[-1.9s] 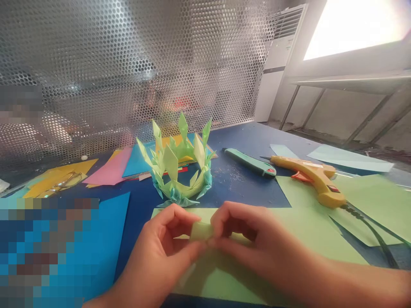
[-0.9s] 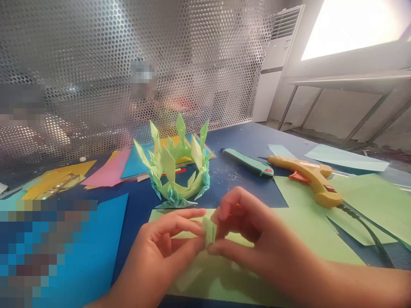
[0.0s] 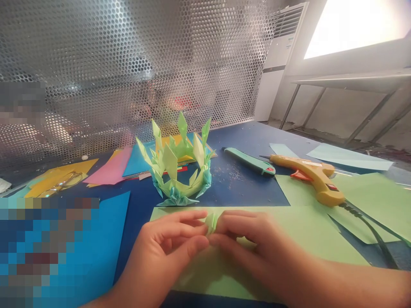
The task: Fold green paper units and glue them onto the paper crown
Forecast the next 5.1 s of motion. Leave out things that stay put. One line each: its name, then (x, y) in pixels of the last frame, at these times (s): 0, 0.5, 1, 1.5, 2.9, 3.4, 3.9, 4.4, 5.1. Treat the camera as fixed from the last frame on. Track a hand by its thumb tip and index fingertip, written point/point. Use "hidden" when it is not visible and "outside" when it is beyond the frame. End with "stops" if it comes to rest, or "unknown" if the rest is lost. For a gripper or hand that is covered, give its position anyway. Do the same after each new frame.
small folded green paper piece: (211, 223) (212, 227) (212, 228) (211, 227) (204, 225) (210, 239) (215, 246) (215, 249) (213, 228)
left hand: (208, 236)/(213, 239) (208, 235)/(213, 245) (210, 233)/(218, 247) (207, 226)/(211, 245) (208, 236)/(205, 237) (219, 250)/(204, 252) (220, 257)/(207, 261) (211, 249)/(210, 259) (213, 247)/(220, 236)
right hand: (210, 233)/(232, 256) (209, 240)/(223, 259) (211, 241)/(223, 257) (219, 241)/(230, 249) (209, 232)/(223, 244) (203, 248)/(211, 233) (208, 276)/(220, 256) (224, 257)/(235, 257) (218, 235)/(229, 239)

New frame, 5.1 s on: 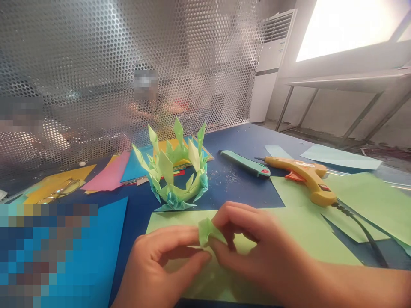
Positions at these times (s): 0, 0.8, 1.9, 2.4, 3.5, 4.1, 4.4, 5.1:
small folded green paper piece: (208, 232) (197, 228) (202, 237) (202, 243) (199, 234) stops
left hand: (209, 251)/(215, 240) (208, 227)/(201, 218) (217, 238)/(191, 244) (216, 239)/(187, 248) (212, 228)/(203, 220) (210, 235)/(200, 230) (214, 239)/(208, 211) (203, 234)/(206, 206)
right hand: (214, 238)/(224, 243) (207, 233)/(204, 242) (222, 235)/(217, 246) (217, 244)/(205, 251) (213, 239)/(213, 249) (213, 237)/(216, 262) (214, 233)/(220, 252) (207, 234)/(203, 245)

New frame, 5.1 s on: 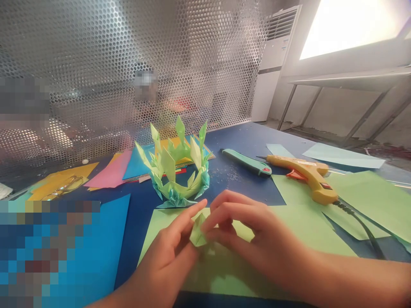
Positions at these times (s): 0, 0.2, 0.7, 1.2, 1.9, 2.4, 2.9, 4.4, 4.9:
left hand: (205, 230)/(207, 203) (206, 232)/(214, 210) (199, 234)/(204, 214) (204, 220)/(188, 226) (205, 216)/(194, 223) (212, 228)/(188, 241) (214, 229)/(190, 237) (213, 224)/(215, 222) (216, 230)/(215, 220)
right hand: (208, 229)/(205, 240) (207, 235)/(207, 251) (209, 236)/(210, 251) (214, 223)/(210, 242) (207, 239)/(198, 231) (207, 238)/(203, 240) (203, 240)/(206, 240) (215, 228)/(204, 230) (219, 233)/(206, 236)

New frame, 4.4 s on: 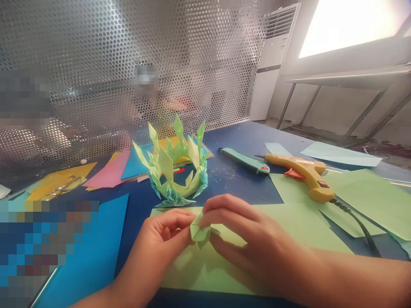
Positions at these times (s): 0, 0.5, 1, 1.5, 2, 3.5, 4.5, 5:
left hand: (210, 223)/(212, 221) (213, 229)/(212, 218) (211, 234)/(210, 235) (210, 229)/(207, 215) (204, 233)/(209, 219) (211, 244)/(221, 211) (207, 226)/(201, 232) (203, 228)/(203, 239)
right hand: (212, 227)/(201, 229) (216, 231)/(203, 234) (214, 248)/(192, 247) (202, 231)/(200, 243) (202, 234)/(204, 241) (208, 221)/(207, 234) (208, 239)/(192, 242) (215, 232)/(190, 241)

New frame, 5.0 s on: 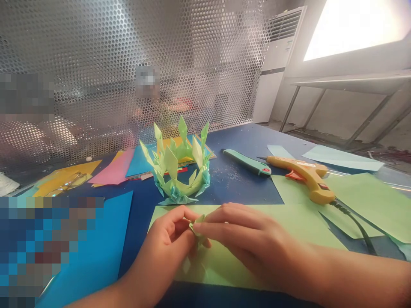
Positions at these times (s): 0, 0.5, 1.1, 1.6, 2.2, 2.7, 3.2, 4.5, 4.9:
left hand: (206, 224)/(206, 234) (210, 241)/(217, 217) (198, 249)/(216, 230) (200, 253)/(216, 232) (204, 241)/(202, 229) (197, 242)/(202, 226) (189, 241)/(194, 209) (194, 216)/(191, 192) (192, 228)/(202, 210)
right hand: (218, 227)/(194, 235) (212, 228)/(197, 230) (211, 237)/(206, 247) (216, 244)/(222, 270) (221, 238)/(222, 266) (219, 240)/(212, 265) (208, 229)/(211, 246) (211, 225)/(224, 254) (208, 235)/(228, 257)

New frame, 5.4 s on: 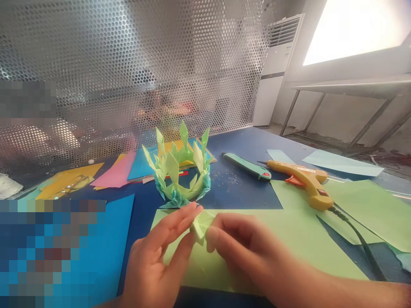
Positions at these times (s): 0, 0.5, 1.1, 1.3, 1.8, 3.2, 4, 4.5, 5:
small folded green paper piece: (202, 227) (206, 241) (197, 217) (200, 221) (204, 224) (209, 272) (198, 241) (203, 246) (204, 229)
left hand: (193, 228)/(196, 208) (206, 241)/(209, 232) (198, 211)/(194, 205) (201, 217)/(199, 208) (206, 222)/(205, 212) outside/(215, 257) (217, 243)/(218, 231) (225, 265)/(218, 241) (214, 233)/(215, 216)
right hand: (198, 229)/(213, 254) (217, 242)/(231, 257) (205, 224)/(209, 240) (214, 230)/(217, 240) (217, 229)/(221, 244) (206, 293)/(209, 283) (200, 229)/(204, 242) (208, 242)/(214, 245) (212, 231)/(207, 238)

